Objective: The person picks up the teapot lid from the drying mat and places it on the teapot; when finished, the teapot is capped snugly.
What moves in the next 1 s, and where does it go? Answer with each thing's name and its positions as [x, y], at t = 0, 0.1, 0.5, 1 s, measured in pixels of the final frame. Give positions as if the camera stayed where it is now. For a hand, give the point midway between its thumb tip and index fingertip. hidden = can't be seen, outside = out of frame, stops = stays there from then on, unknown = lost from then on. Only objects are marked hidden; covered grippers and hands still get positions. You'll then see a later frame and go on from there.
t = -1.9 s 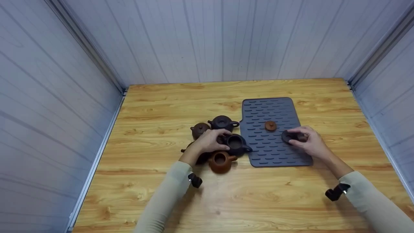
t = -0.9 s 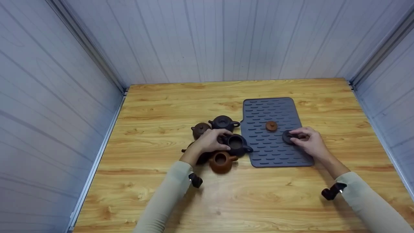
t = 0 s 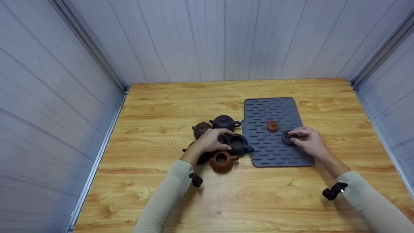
dark round teapot lid: [289, 137] [288, 137] [282, 137] [275, 137]
right hand: [288, 135] [287, 135] [282, 135] [273, 135]

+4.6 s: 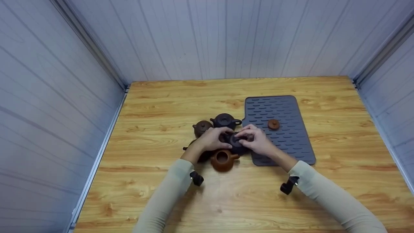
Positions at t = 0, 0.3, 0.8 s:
left hand: [231, 138] [230, 137] [221, 137]

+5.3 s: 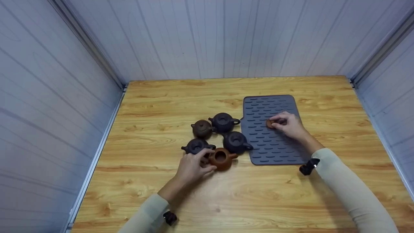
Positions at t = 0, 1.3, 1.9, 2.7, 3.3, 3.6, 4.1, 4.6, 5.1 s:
small orange-brown teapot lid: [270, 124] [270, 127] [262, 132] [245, 137] [230, 139] [224, 141] [222, 147] [220, 153] [219, 155]
right hand: [268, 120] [267, 124] [259, 130] [242, 136] [228, 138] [222, 140] [218, 145] [217, 151] [217, 155]

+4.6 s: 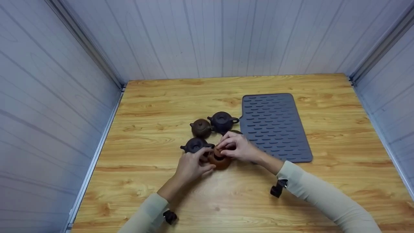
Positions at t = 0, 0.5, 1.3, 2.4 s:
left hand: [212, 156] [212, 157] [212, 157] [196, 139]
right hand: [216, 150] [216, 154] [216, 152] [239, 140]

